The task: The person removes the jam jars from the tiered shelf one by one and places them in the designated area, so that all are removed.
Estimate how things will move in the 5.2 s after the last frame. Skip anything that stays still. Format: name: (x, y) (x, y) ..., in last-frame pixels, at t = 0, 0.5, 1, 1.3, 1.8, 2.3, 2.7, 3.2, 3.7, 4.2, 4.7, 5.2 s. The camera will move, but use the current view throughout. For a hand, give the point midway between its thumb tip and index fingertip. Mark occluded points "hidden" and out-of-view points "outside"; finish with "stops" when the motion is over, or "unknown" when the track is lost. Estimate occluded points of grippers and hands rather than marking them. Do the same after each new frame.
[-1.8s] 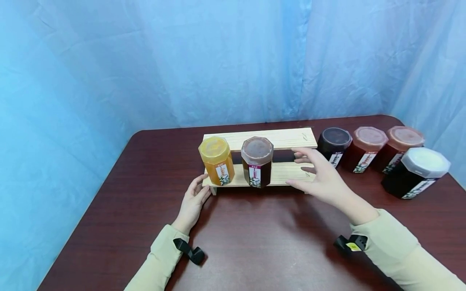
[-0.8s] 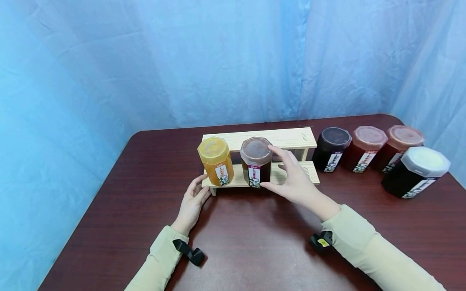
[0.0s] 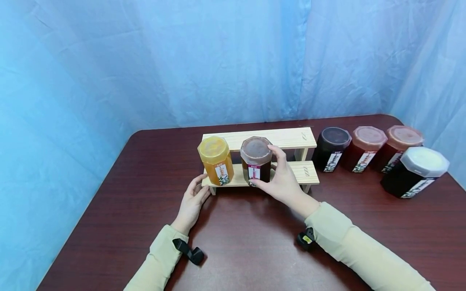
dark jam jar with pink-topped label: (256, 160) (256, 160) (256, 160) (256, 160) (256, 160) (256, 160) (256, 160) (260, 161) (278, 159) (301, 162) (315, 165) (332, 165)
right hand: (263, 163) (262, 163) (262, 163) (262, 162) (262, 162) (262, 162) (262, 162) (266, 163) (285, 161) (308, 163) (323, 165) (340, 165)

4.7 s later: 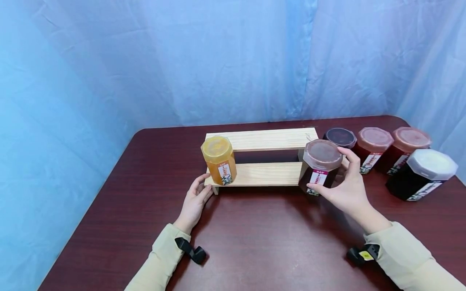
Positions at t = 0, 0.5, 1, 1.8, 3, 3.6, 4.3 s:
dark jam jar with pink-topped label: (320, 166) (337, 166) (350, 170) (358, 175) (366, 177) (372, 176) (378, 175)
right hand: (327, 167) (345, 166) (357, 169) (362, 171) (368, 175) (371, 171) (381, 169)

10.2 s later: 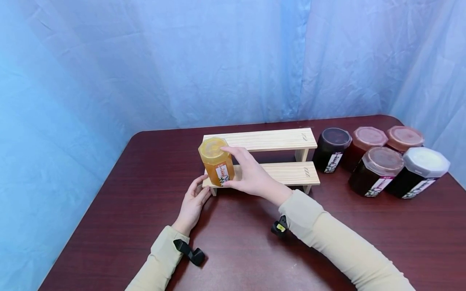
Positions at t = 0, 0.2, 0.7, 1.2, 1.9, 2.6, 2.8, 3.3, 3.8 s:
yellow jam jar: (217, 161) (217, 161) (217, 161) (216, 161) (216, 160) (217, 161) (218, 161) (224, 165) (230, 169)
right hand: (226, 166) (226, 166) (224, 165) (222, 164) (222, 164) (223, 164) (224, 164) (231, 167) (236, 172)

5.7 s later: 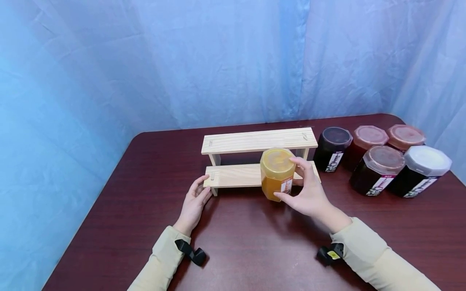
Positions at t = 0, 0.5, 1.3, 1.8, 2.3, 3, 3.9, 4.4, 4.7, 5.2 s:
yellow jam jar: (277, 174) (292, 172) (311, 172) (322, 172) (338, 171) (348, 174) (338, 182) (345, 186) stops
right hand: (287, 177) (302, 174) (321, 175) (332, 175) (349, 174) (358, 176) (345, 180) (349, 184) stops

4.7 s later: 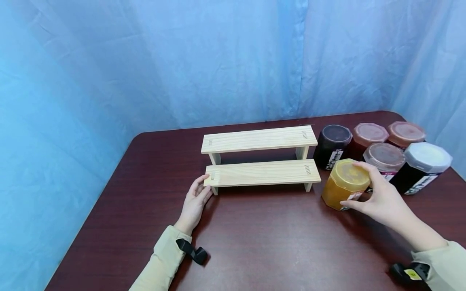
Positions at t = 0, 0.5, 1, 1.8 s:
yellow jam jar: (345, 184) (346, 184) (345, 182) (342, 171)
right hand: (349, 182) (353, 182) (355, 180) (352, 168)

